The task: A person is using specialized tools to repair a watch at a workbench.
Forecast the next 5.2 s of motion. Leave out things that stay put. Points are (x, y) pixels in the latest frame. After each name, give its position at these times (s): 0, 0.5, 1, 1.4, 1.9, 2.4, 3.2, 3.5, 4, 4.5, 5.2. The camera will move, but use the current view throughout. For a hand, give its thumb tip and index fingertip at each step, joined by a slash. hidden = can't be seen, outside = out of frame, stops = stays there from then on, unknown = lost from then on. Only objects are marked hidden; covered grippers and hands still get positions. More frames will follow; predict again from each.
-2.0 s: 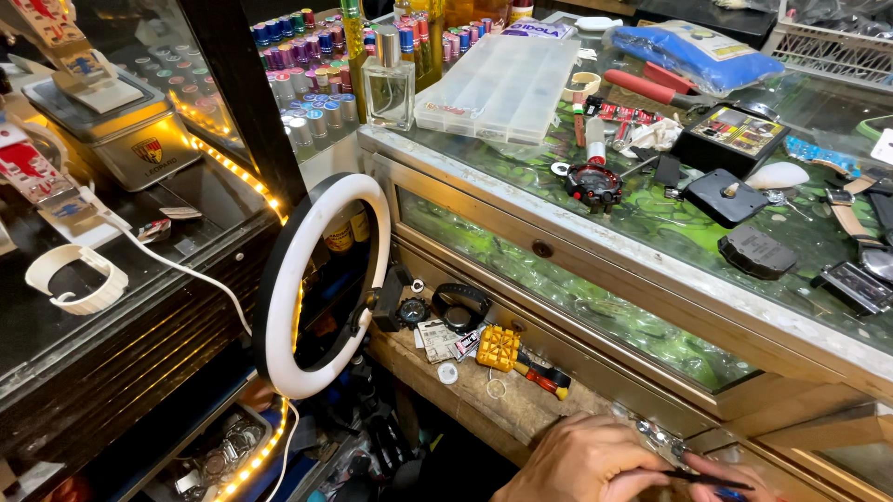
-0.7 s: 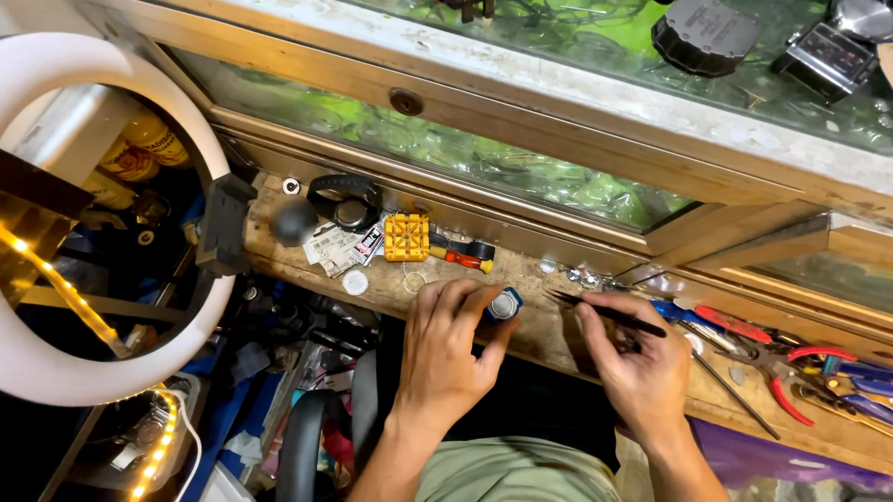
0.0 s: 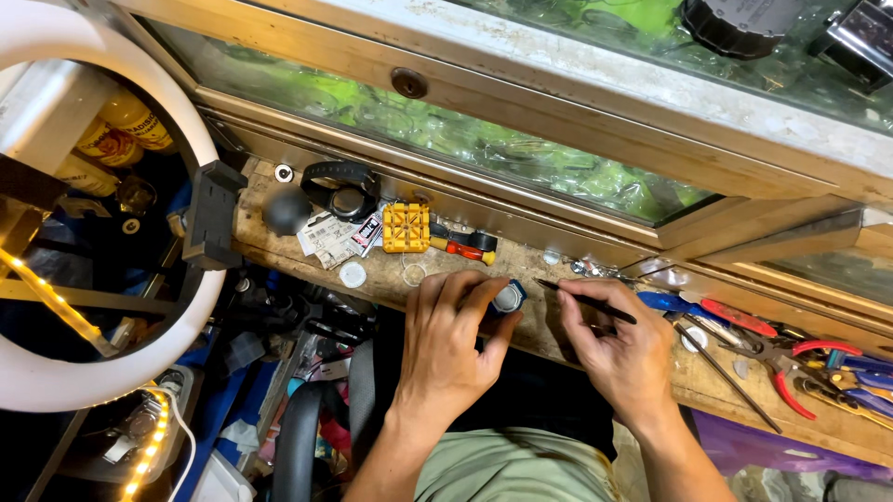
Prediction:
black tweezers: (587, 301) (605, 301) (593, 303) (580, 303) (581, 304) (589, 304) (580, 299) (579, 303) (579, 303) hidden hidden
small precision screwdriver: hidden hidden hidden hidden hidden hidden hidden (568, 287) (601, 290) (563, 282) (542, 273)
left hand: (515, 316)/(508, 286) (539, 320)/(530, 282) (523, 313)/(512, 275) (521, 312)/(509, 280) (519, 312)/(512, 282) (517, 312)/(514, 285) (512, 314)/(513, 292) (511, 315)/(512, 289) stops
right hand: (564, 299)/(564, 286) (577, 298)/(582, 289) (565, 298)/(569, 292) (554, 301)/(555, 293) (552, 301)/(553, 295) (563, 301)/(565, 292) (579, 314)/(580, 285) (592, 322)/(585, 275) (606, 308)/(597, 282) (539, 294)/(537, 281) (536, 266)/(525, 270)

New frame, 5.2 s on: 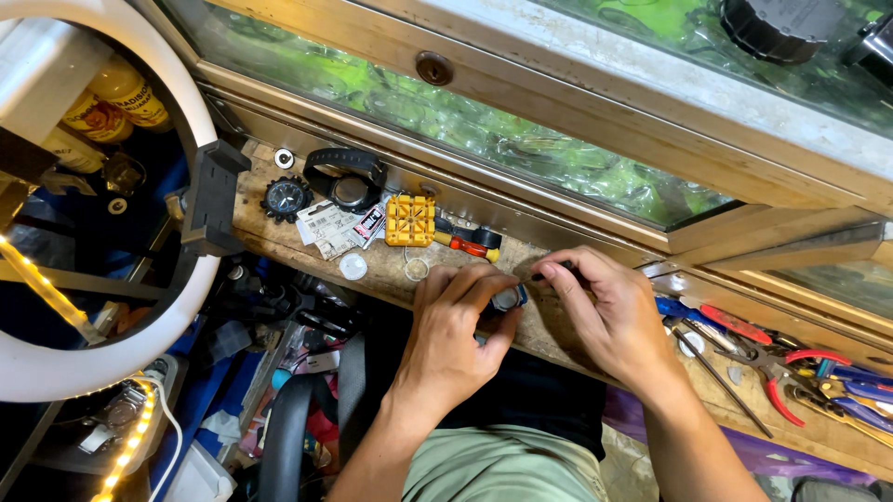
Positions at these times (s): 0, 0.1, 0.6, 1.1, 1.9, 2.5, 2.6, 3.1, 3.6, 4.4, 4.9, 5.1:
right hand: (548, 265)/(535, 268) (546, 264)/(534, 268) (540, 266)/(531, 265) (531, 270)/(535, 275) (545, 280)/(546, 284) (529, 282)/(542, 285) (521, 284)/(543, 281) (519, 279)/(544, 273) (539, 293)/(538, 291) (528, 293)/(538, 288) (534, 282)/(539, 266) (542, 288)/(535, 274)

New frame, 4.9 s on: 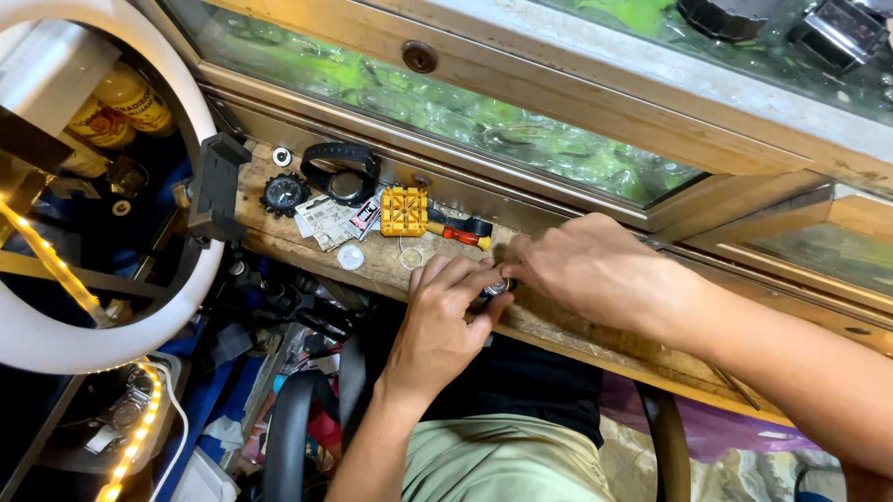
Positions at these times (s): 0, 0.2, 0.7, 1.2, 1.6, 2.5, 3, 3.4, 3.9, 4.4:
blue wristwatch: (495, 289) (497, 287) (498, 285) (498, 279) (498, 279) (498, 276) (497, 265) (500, 275) stops
left hand: (512, 297)/(505, 278) (514, 299)/(506, 279) (514, 297)/(508, 274) (505, 297)/(503, 270) (509, 296)/(503, 268) (519, 290)/(505, 253) (518, 288)/(524, 274) (517, 285)/(506, 257) (513, 282)/(498, 251) (515, 282)/(499, 248)
right hand: (519, 264)/(525, 250) (526, 269)/(521, 258) (536, 272)/(547, 271) (557, 307)/(557, 280) (553, 282)/(554, 270) (553, 279)/(545, 270) (580, 303)/(579, 275) (565, 278)/(567, 267) (556, 261)/(556, 250) (556, 266)/(557, 252)

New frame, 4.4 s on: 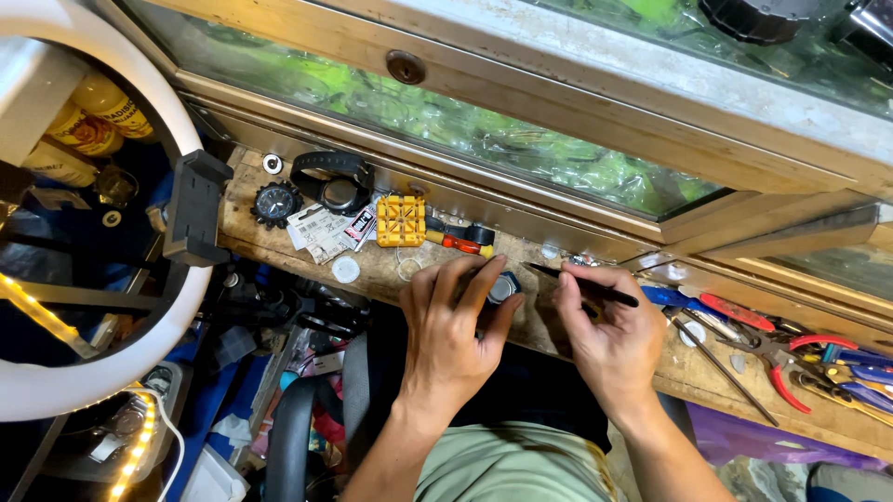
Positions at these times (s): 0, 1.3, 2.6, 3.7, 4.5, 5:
black tweezers: (585, 284) (595, 300) (587, 296) (603, 307) (581, 310) (580, 309)
left hand: (522, 297)/(506, 261) (527, 304)/(525, 274) (527, 303)/(523, 282) (518, 309)/(514, 272) (509, 311)/(510, 285) (507, 311)/(510, 286)
right hand: (566, 278)/(567, 264) (575, 299)/(578, 289) (564, 294)/(569, 282) (576, 304)/(579, 292) (558, 308)/(559, 299) (558, 308)/(558, 298)

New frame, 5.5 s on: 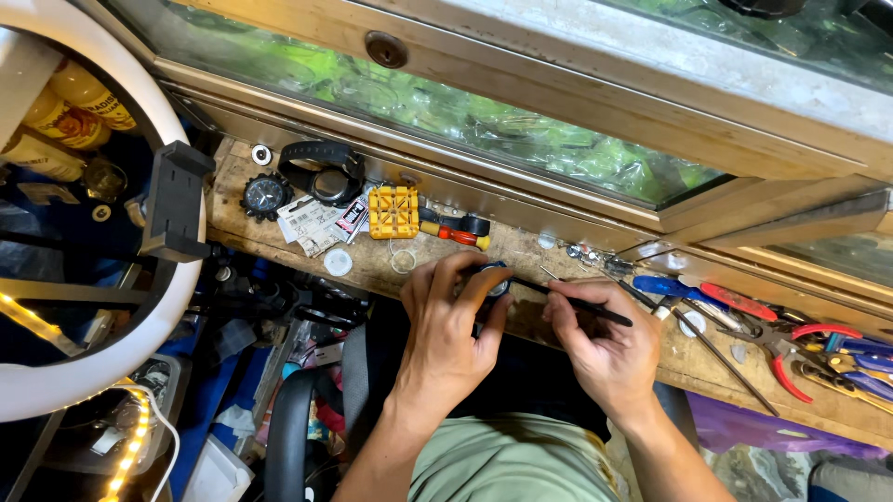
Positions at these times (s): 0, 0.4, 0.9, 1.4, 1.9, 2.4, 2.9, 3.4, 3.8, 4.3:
black tweezers: (575, 303) (576, 304) (574, 308) (546, 302) stops
small precision screwdriver: (554, 278) (554, 278) (554, 278) (566, 285) (586, 282) (546, 263) (537, 260) (535, 258) (529, 259) hidden
right hand: (555, 299)/(556, 289) (558, 301)/(559, 291) (564, 319)/(578, 311) (574, 300)/(580, 284) (571, 288)/(572, 271) (546, 259)/(537, 254) (533, 254)/(528, 251) (530, 253)/(527, 247) (521, 258)/(522, 250) (515, 273)/(533, 271)

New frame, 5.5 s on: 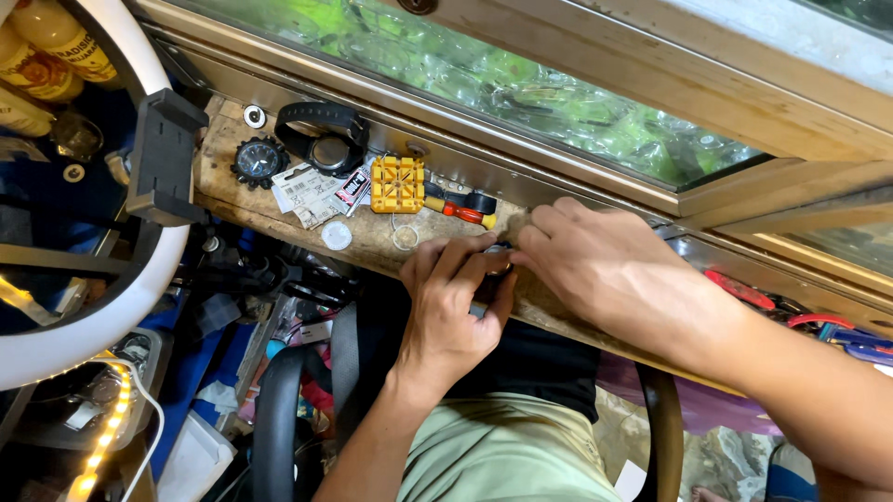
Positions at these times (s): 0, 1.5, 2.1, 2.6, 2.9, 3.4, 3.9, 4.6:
blue wristwatch: (497, 258) (501, 258) (495, 251) (530, 260) (540, 268) (539, 272) (545, 265) (553, 262)
left hand: (510, 279)/(514, 259) (512, 280)/(512, 259) (474, 247)/(486, 237) (505, 257)/(519, 247) (518, 267)/(530, 260) (523, 269)/(533, 270) (530, 265)/(540, 265) (534, 265)/(540, 260)
right hand: (521, 266)/(539, 260) (530, 259)/(561, 254) (590, 265)/(590, 255) (587, 278)/(589, 267) (569, 278)/(574, 270) (562, 278)/(572, 272) (575, 274)/(580, 264) (556, 288)/(583, 256)

